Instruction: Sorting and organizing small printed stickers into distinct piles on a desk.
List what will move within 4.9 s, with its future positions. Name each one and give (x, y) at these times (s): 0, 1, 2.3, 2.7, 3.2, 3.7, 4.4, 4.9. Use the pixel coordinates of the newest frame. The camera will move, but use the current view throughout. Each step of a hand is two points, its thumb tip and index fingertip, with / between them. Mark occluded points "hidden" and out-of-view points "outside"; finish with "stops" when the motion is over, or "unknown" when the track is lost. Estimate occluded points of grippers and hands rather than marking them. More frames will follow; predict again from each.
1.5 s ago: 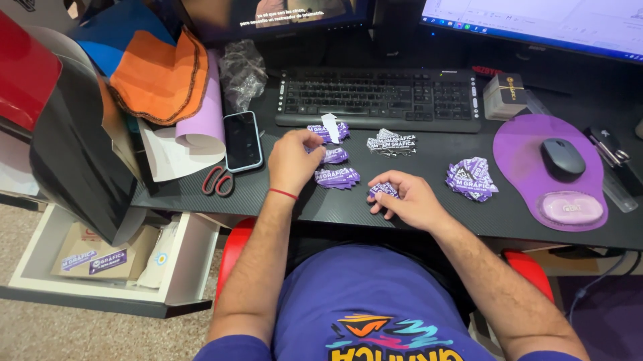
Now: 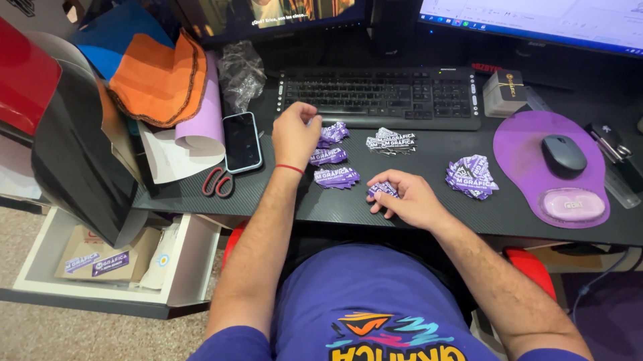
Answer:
small pile of purple stickers: (337, 178) (345, 194) (354, 189) (336, 178) (285, 132) (284, 145) stops
left hand: (318, 118)/(315, 113) (336, 203)/(346, 181) (341, 186)/(345, 183) (323, 179)/(336, 172) (277, 144)/(276, 136) (352, 169)/(346, 161) (365, 195)/(372, 185) (358, 189)/(363, 182)

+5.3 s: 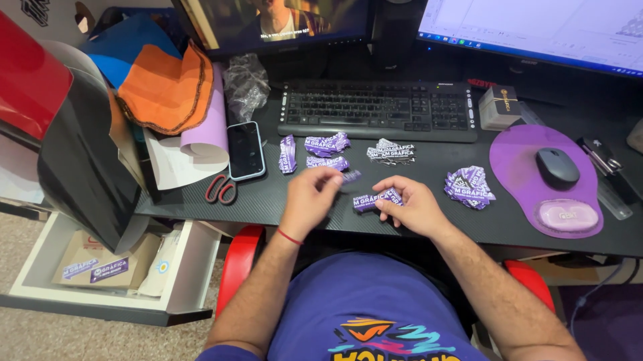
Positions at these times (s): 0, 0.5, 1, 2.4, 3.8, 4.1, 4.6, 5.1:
purple sticker: (348, 178) (288, 154) hidden hidden hidden hidden hidden hidden
purple sticker: hidden hidden (373, 199) (347, 164) hidden hidden hidden hidden
purple sticker: hidden hidden hidden hidden (334, 177) (302, 160) hidden hidden
left hand: (339, 178)/(342, 174) (286, 161)/(274, 147) (361, 205)/(363, 195) (341, 178)/(342, 176) (323, 180)/(324, 176) (292, 156)/(278, 152) (365, 197)/(357, 181) (363, 205)/(366, 196)

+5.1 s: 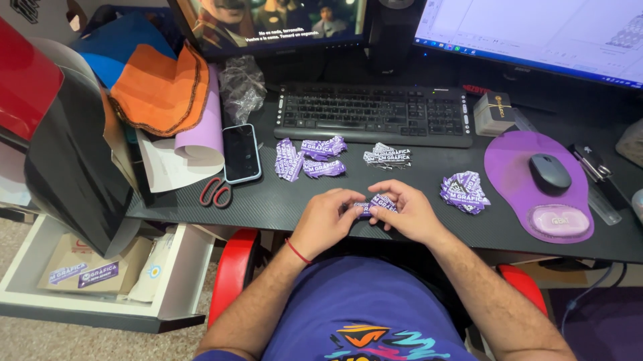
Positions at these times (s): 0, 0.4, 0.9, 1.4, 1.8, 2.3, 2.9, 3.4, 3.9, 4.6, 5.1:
purple sticker: hidden (363, 210) (357, 205) (294, 168) (292, 163) hidden hidden hidden hidden hidden hidden
purple sticker: hidden hidden hidden hidden hidden hidden (357, 210) (360, 214) (292, 161) hidden hidden
left hand: (359, 209)/(363, 200) (356, 213)/(357, 209) (344, 207)/(350, 200) (280, 166)/(275, 156) (291, 174)/(280, 167) (293, 173)/(279, 166) (366, 217)/(359, 201) (353, 213)/(357, 211) (286, 170)/(285, 158) (367, 211)/(366, 195) (362, 210)/(365, 196)
right hand: (372, 212)/(370, 189) (372, 210)/(370, 192) (374, 210)/(371, 194) (375, 212)/(371, 198) (375, 212)/(372, 199) (375, 213)/(371, 200) (372, 213)/(370, 204) (373, 212)/(372, 204) (378, 211)/(368, 193) (373, 213)/(369, 196) (371, 217)/(373, 200)

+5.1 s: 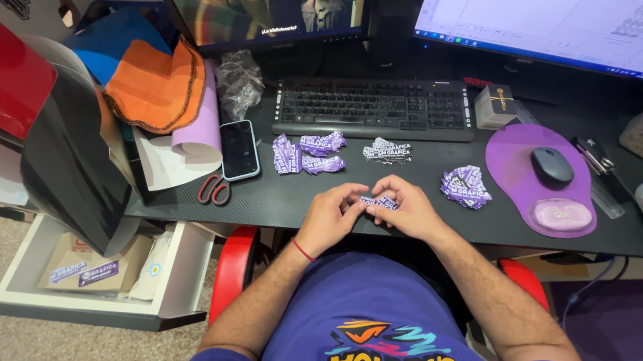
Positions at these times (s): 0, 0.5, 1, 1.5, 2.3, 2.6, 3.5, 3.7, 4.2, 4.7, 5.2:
purple sticker: (373, 202) (303, 158) hidden hidden hidden hidden hidden hidden hidden hidden hidden
left hand: (362, 204)/(366, 190) (291, 167)/(291, 164) (315, 173)/(306, 167) (355, 198)/(359, 193) (289, 165)/(284, 171) (304, 181)/(296, 169) (353, 199)/(353, 187) (360, 203)/(360, 195) stops
right hand: (372, 211)/(373, 194) (381, 202)/(370, 181) (373, 206)/(371, 182) (370, 210)/(366, 186) (370, 211)/(365, 196) (370, 210)/(365, 198) (469, 202)/(469, 183) (465, 206)/(466, 188) (471, 207)/(473, 198) (473, 208)/(472, 190) (470, 200)/(470, 187)

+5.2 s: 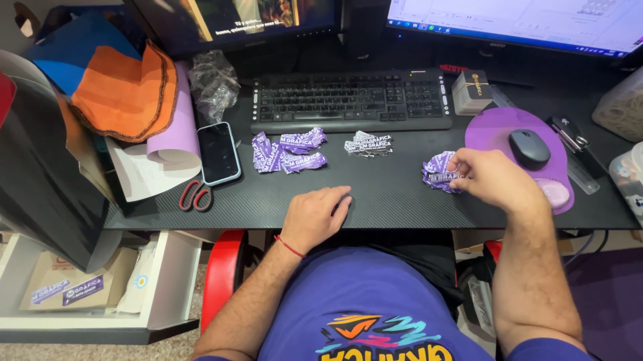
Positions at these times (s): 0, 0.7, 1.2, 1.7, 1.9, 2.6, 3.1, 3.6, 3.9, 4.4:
handful of mostly black stickers: (444, 178) (369, 197) (358, 196) (356, 195) (355, 193) (358, 189) (351, 192) (354, 197) (356, 190) (351, 192)
purple sticker: (444, 178) (379, 195) (363, 196) (358, 191) (360, 192) (274, 157) hidden hidden hidden hidden
left hand: (347, 200)/(348, 191) (366, 207)/(359, 190) (346, 195)/(345, 182) (339, 191)/(341, 183) (340, 193)/(339, 180) (276, 165)/(270, 157) (347, 195)/(339, 173) (359, 213)/(351, 176) (348, 195)/(350, 183) (345, 195)/(348, 185)
right hand: (454, 186)/(453, 173) (384, 198)/(378, 190) (365, 210)/(360, 196) (363, 208)/(360, 190) (364, 200)/(358, 187) (367, 198)/(362, 188) (359, 207)/(359, 192) (362, 194)/(361, 184) stops

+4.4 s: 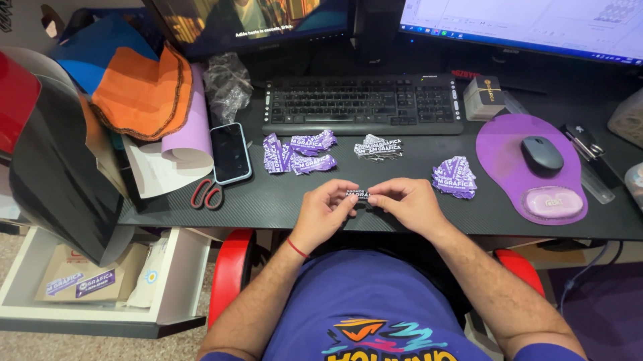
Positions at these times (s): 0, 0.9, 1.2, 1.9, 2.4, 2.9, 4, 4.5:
handful of mostly black stickers: (360, 196) (360, 193) (364, 195) (364, 195) (362, 195) (358, 194) (364, 178) hidden
black sticker: hidden (360, 191) (370, 192) (383, 144) hidden hidden hidden hidden
black sticker: hidden hidden hidden (367, 191) (363, 188) (373, 175) hidden hidden
left hand: (354, 198)/(357, 188) (353, 196)/(353, 192) (351, 193)/(352, 189) (351, 195)/(355, 187) (349, 196)/(355, 183) (346, 193)/(351, 182) (350, 193)/(349, 178) (352, 195)/(353, 190)
right hand: (370, 199)/(370, 190) (375, 197)/(372, 188) (384, 192)/(384, 185) (396, 147)/(406, 132) (380, 190)/(375, 179) (392, 181)/(389, 171) (382, 182)/(376, 175) (381, 151)/(385, 139)

